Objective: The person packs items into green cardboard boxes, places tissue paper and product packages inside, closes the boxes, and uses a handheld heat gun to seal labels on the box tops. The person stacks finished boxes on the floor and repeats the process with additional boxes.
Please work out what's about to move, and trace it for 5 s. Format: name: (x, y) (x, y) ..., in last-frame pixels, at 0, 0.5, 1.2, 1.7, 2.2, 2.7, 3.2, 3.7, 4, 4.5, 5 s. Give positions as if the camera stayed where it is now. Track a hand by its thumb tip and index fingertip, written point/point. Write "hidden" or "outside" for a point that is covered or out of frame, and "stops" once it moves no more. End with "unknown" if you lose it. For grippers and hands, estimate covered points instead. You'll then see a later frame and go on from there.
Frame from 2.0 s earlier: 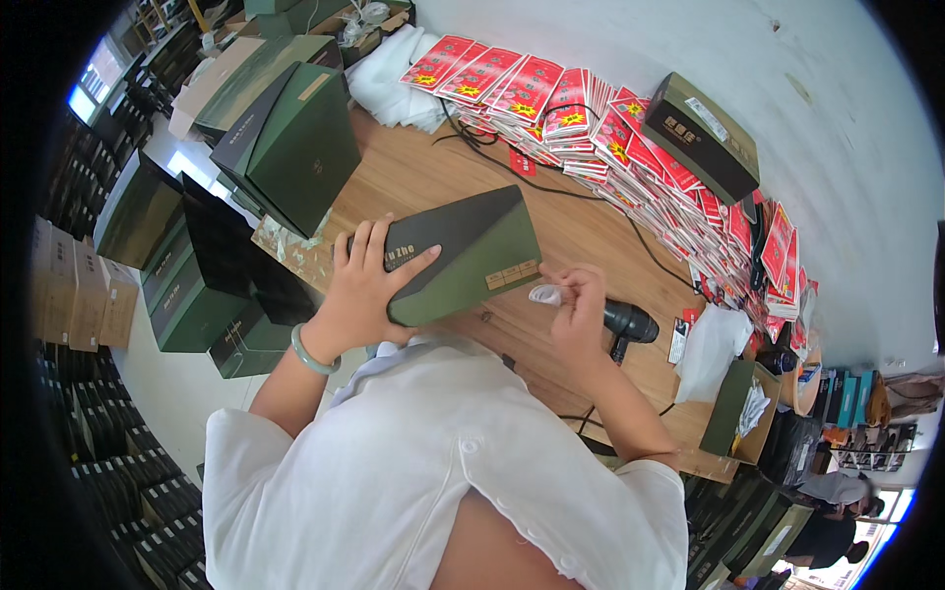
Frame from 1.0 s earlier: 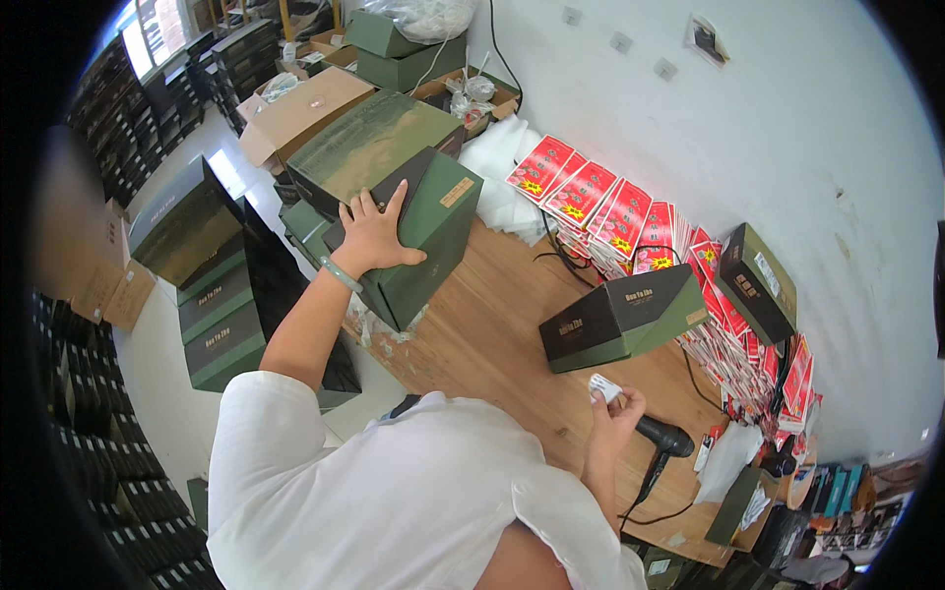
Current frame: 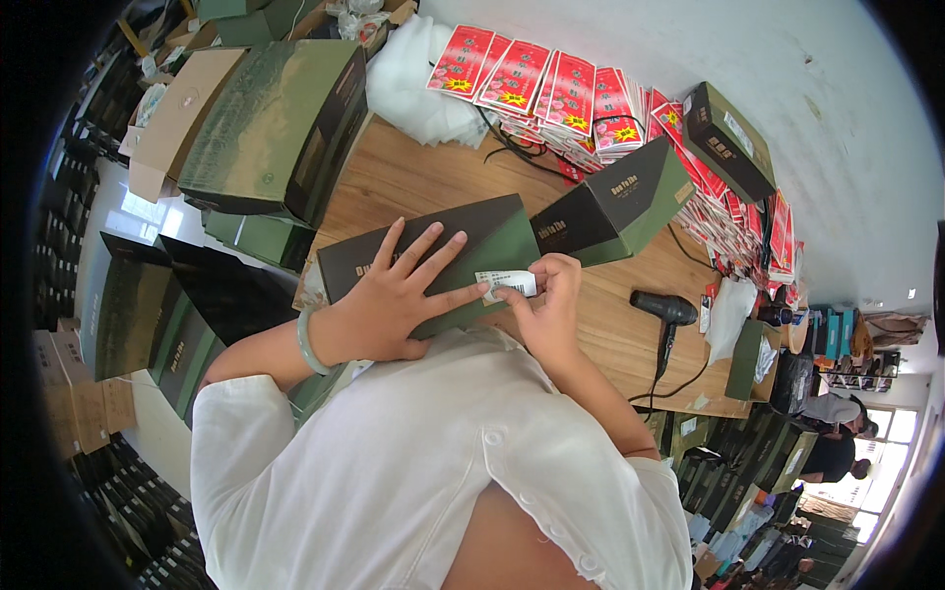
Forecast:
green and black shoebox: (428, 265) (426, 261) (427, 256) (418, 263) (431, 267) (442, 340) (440, 327) (462, 263) (438, 246) (475, 50) (463, 55)
white barcode label: (505, 285) (504, 275) (502, 274) (503, 276) (505, 277) (509, 374) (505, 348) (529, 318) (487, 317) (472, 105) (464, 110)
left hand: (423, 346)/(487, 289) (444, 331)/(493, 297) (443, 332)/(471, 302) (445, 319)/(449, 286) (317, 280)/(314, 261) (358, 376)/(383, 364) (363, 367)/(388, 355) (383, 285)/(399, 279) (352, 235)/(374, 237) (389, 245)/(408, 249) (359, 262)/(373, 269)
right hand: (502, 292)/(534, 268) (512, 279)/(528, 258) (508, 296)/(543, 246) (461, 222)/(518, 165) (523, 229)/(521, 215) (517, 364)/(520, 326) (528, 339)/(528, 312) (571, 244)/(517, 267) (539, 244)/(505, 253) (532, 70)/(517, 75) (503, 112)/(527, 100)

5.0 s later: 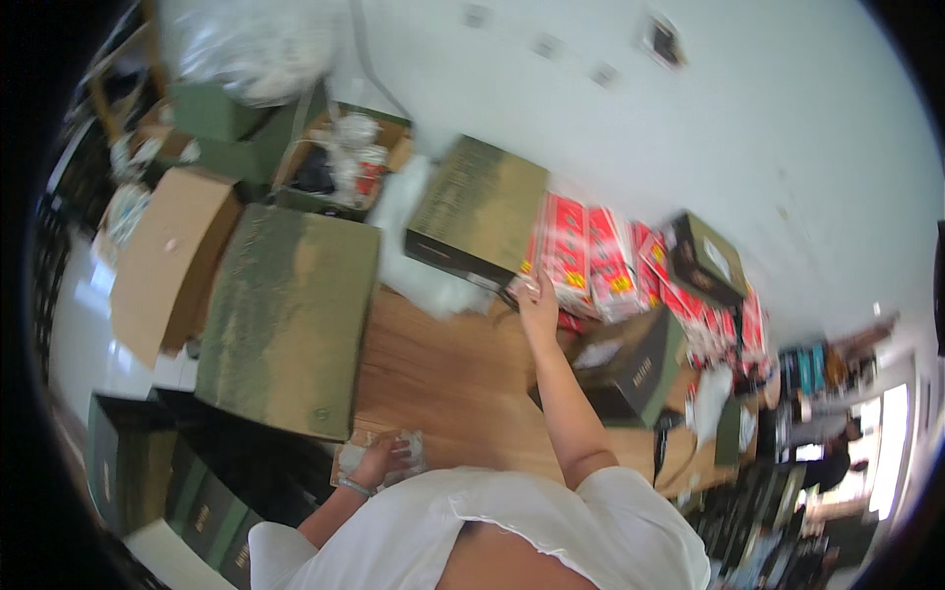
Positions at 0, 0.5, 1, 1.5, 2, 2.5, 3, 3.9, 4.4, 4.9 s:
green shoebox with shipping label: (623, 367) (631, 402) (593, 411) (543, 541) outside outside outside hidden hidden hidden
empty green shoebox: (130, 465) (130, 465) (130, 465) (130, 465) (130, 465) (130, 465) (130, 465) (130, 465) (125, 457) (122, 431)
left hand: (391, 435)/(401, 434) (442, 440)/(446, 440) (464, 477)/(455, 462) (553, 585)/(471, 569) outside outside outside outside (174, 509)/(129, 492) (128, 437)/(91, 380)
right hand: (523, 285)/(543, 268) (686, 414)/(698, 422) (624, 469)/(606, 455) (603, 542)/(584, 514) (525, 537)/(521, 508) (471, 588)/(465, 570) outside/(481, 586) (514, 539)/(512, 532) (513, 521)/(513, 518) (474, 548)/(480, 541)

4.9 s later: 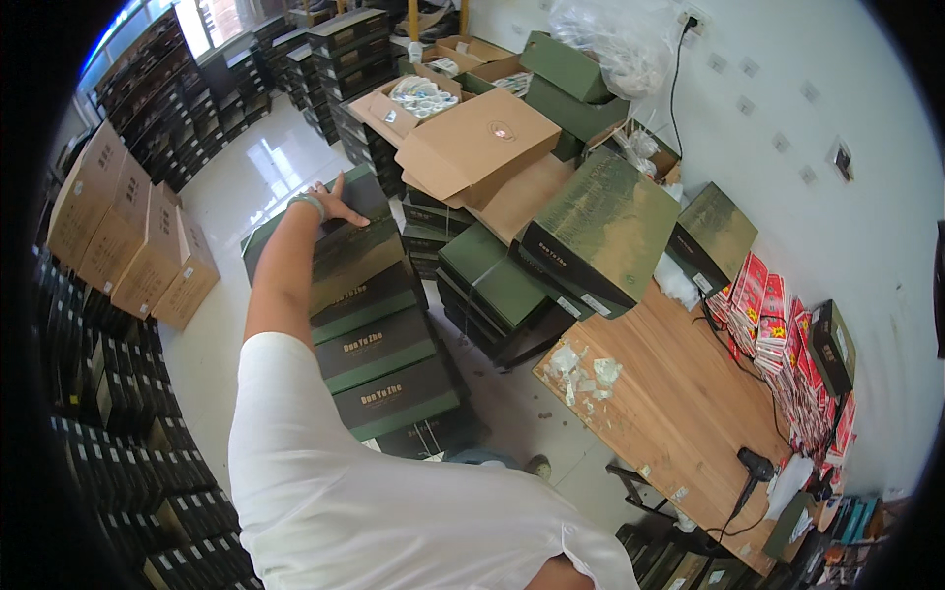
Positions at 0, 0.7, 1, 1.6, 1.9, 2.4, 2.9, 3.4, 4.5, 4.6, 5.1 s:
empty green shoebox: (325, 236) (352, 239) (503, 304) (656, 432) (657, 425) (700, 426) (720, 406) (699, 395) (686, 371) (698, 367) (698, 357)
black heat gun: (754, 466) (754, 466) (754, 466) (754, 466) (754, 466) (754, 466) (754, 466) (754, 466) (783, 442) (797, 448) (797, 448)
left hand: (363, 231)/(342, 173) (342, 232)/(307, 177) (453, 392)/(450, 350) (600, 418)/(577, 408) (607, 394)/(593, 394) (626, 380)/(632, 396) (622, 409)/(624, 394) (616, 406)/(615, 391) (656, 456)/(667, 435) (667, 449)/(679, 428) (691, 441)/(706, 428)
right hand: (574, 505)/(578, 504) (608, 506)/(613, 502) (630, 495)/(630, 491) (672, 494)/(654, 486) (682, 482)/(663, 477) (723, 482)/(710, 475) (758, 400)/(770, 395) (727, 410)/(732, 403) (765, 472)/(766, 473) (772, 475)/(777, 473) outside

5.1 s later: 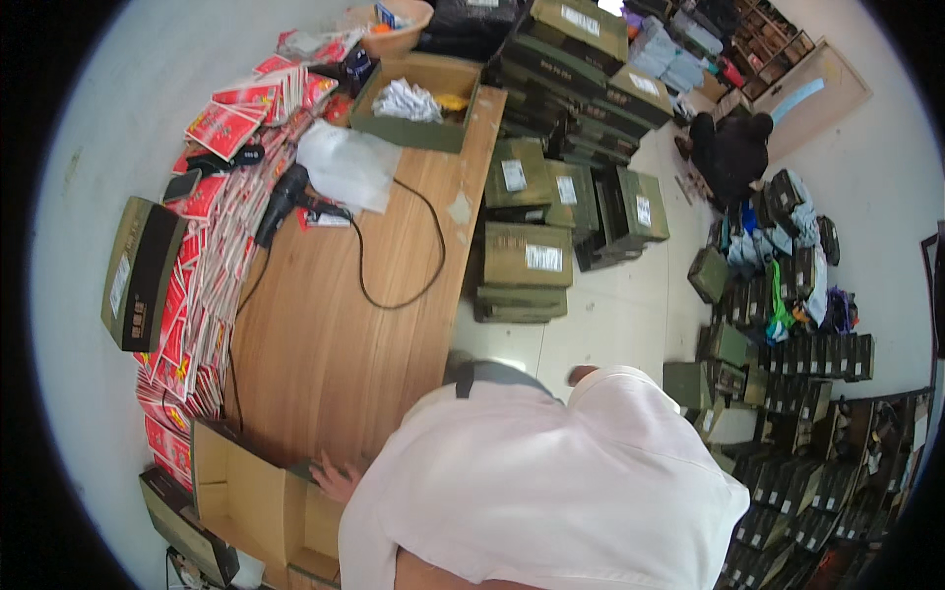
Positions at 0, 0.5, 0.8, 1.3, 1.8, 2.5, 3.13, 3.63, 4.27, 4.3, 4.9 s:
olive shoebox with shipping label: (527, 258) (527, 258) (524, 257) (524, 257) (554, 257) (463, 143) (93, 251) (97, 276) (95, 264) stops
left hand: (347, 466)/(322, 451) (380, 483)/(358, 469) (441, 466)/(422, 456) (477, 301)/(463, 300) (517, 287)/(500, 288) (413, 208)/(384, 186) (81, 352)/(90, 343) (141, 306)/(130, 305) (282, 311)/(259, 303) (295, 318)/(272, 309) (431, 399)/(398, 404)
right hand: (570, 372)/(571, 370) (550, 340)/(557, 351) (558, 283)/(565, 289) (555, 282)/(554, 288) (587, 298)/(575, 311) (555, 167)/(532, 176) (439, 232)/(431, 218) (458, 282)/(458, 262) (569, 255)/(565, 244) (579, 247)/(574, 238) (667, 195)/(651, 207)

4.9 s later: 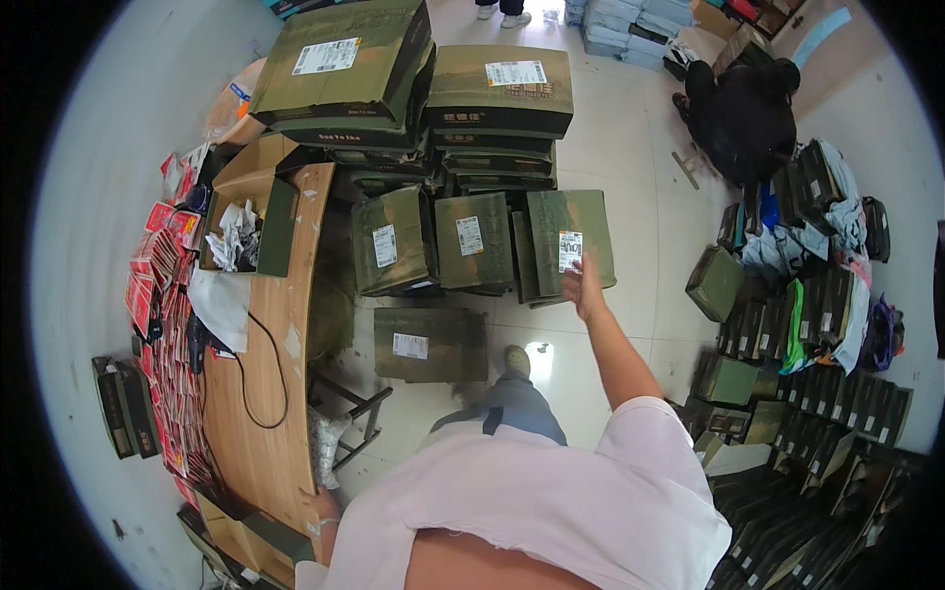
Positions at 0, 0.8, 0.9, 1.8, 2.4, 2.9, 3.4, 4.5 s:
taped green shoebox with shipping label: (340, 66) (340, 66) (340, 66) (340, 66) (340, 66) (340, 66) (351, 69) (354, 234)
left hand: (316, 484)/(294, 486) (420, 159)/(416, 167) (409, 139)/(410, 152) (405, 140)/(404, 147) (442, 128)/(437, 138) (384, 171)/(387, 179) (361, 91)/(356, 105) (323, 300)/(332, 305)
right hand: (584, 252)/(571, 261) (577, 124)/(569, 130) (564, 118)/(560, 121) (560, 120)/(552, 122) (595, 107)/(575, 111) (617, 112)/(623, 114) (575, 146)/(573, 145) (472, 172)/(453, 211)

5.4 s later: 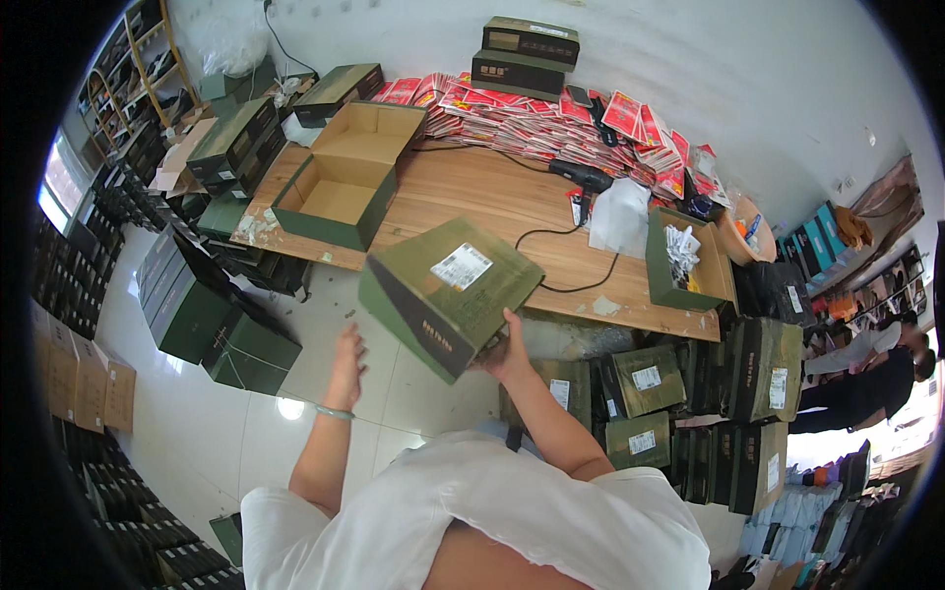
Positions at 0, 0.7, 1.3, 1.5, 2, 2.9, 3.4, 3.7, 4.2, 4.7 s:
taped green shoebox with shipping label: (450, 295) (480, 237) (510, 195) (513, 152) (509, 162) (511, 177) (513, 169) (513, 162) stops
red product packet: hidden hidden hidden (503, 206) (503, 206) (503, 206) (503, 206) (503, 206) (504, 200) (509, 185)
white tissue paper: hidden hidden hidden hidden (501, 172) (491, 201) (500, 192) (500, 199) (512, 188) (513, 194)
left hand: (354, 335)/(353, 325) (415, 243)/(404, 252) (441, 174)/(453, 204) (433, 145)/(450, 166) (453, 185)/(459, 177) (467, 261)/(466, 264) (467, 254)/(465, 256) (470, 245)/(467, 247) (504, 177)/(501, 183) (463, 176)/(473, 182)
right hand: (508, 309)/(477, 314) (513, 295)/(511, 298) (603, 249)/(577, 267) (618, 196)/(606, 200) (543, 139)/(549, 140) (513, 197)/(513, 196) (520, 201)/(521, 195) (519, 212)/(522, 207) (520, 202)/(540, 186) (565, 191)/(566, 186)

